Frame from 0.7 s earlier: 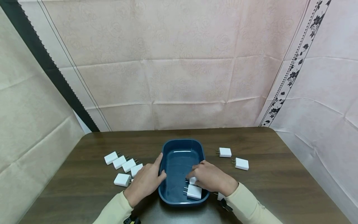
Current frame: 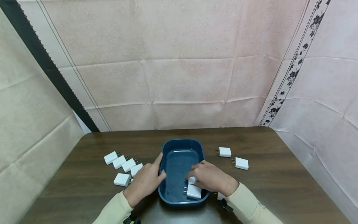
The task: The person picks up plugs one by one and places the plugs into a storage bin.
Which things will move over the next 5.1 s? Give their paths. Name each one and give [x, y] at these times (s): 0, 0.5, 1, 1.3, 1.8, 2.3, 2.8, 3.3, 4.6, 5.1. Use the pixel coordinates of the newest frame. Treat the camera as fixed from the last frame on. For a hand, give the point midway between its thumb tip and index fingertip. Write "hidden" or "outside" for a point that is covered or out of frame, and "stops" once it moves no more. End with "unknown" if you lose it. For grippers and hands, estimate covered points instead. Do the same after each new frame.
right hand: [188, 182] [190, 168] [196, 162] [199, 158] [208, 154] [216, 153] [219, 154] stops

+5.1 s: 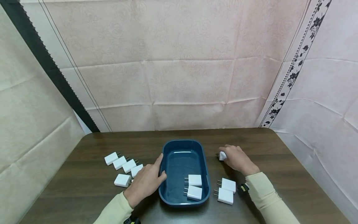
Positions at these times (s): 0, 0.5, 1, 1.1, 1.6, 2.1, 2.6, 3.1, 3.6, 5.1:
white plug: [223, 156] [222, 155] [221, 155] [220, 154] [217, 153] [213, 152] [209, 154] [206, 155] [202, 159] [197, 166]
right hand: [220, 156] [218, 155] [216, 155] [216, 155] [213, 154] [208, 153] [204, 154] [201, 155] [196, 159] [192, 168]

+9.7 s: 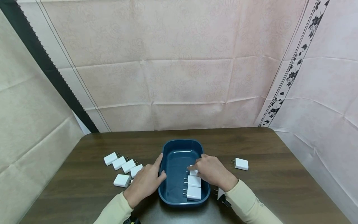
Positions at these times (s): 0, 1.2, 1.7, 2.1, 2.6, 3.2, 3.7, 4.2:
right hand: [191, 171] [192, 172] [192, 172] [198, 159] [215, 156] [231, 162] [238, 165] [238, 166]

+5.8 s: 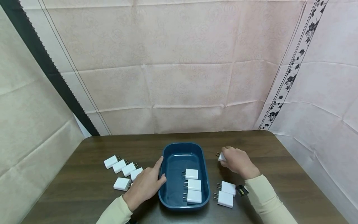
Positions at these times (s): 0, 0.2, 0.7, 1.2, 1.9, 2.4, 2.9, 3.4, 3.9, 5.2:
white plug: [223, 157] [219, 155] [212, 152] [206, 153] [201, 156] [197, 158] [196, 161] stops
right hand: [221, 159] [218, 156] [210, 151] [203, 152] [197, 156] [193, 158] [191, 161] stops

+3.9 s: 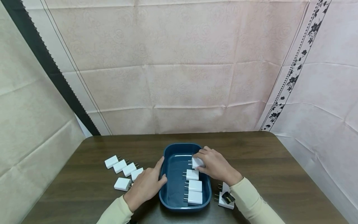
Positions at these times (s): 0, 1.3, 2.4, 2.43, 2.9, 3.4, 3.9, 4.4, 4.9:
right hand: [193, 163] [192, 164] [193, 167] [193, 166] [193, 166] [192, 167] [193, 164] [198, 161] [204, 159]

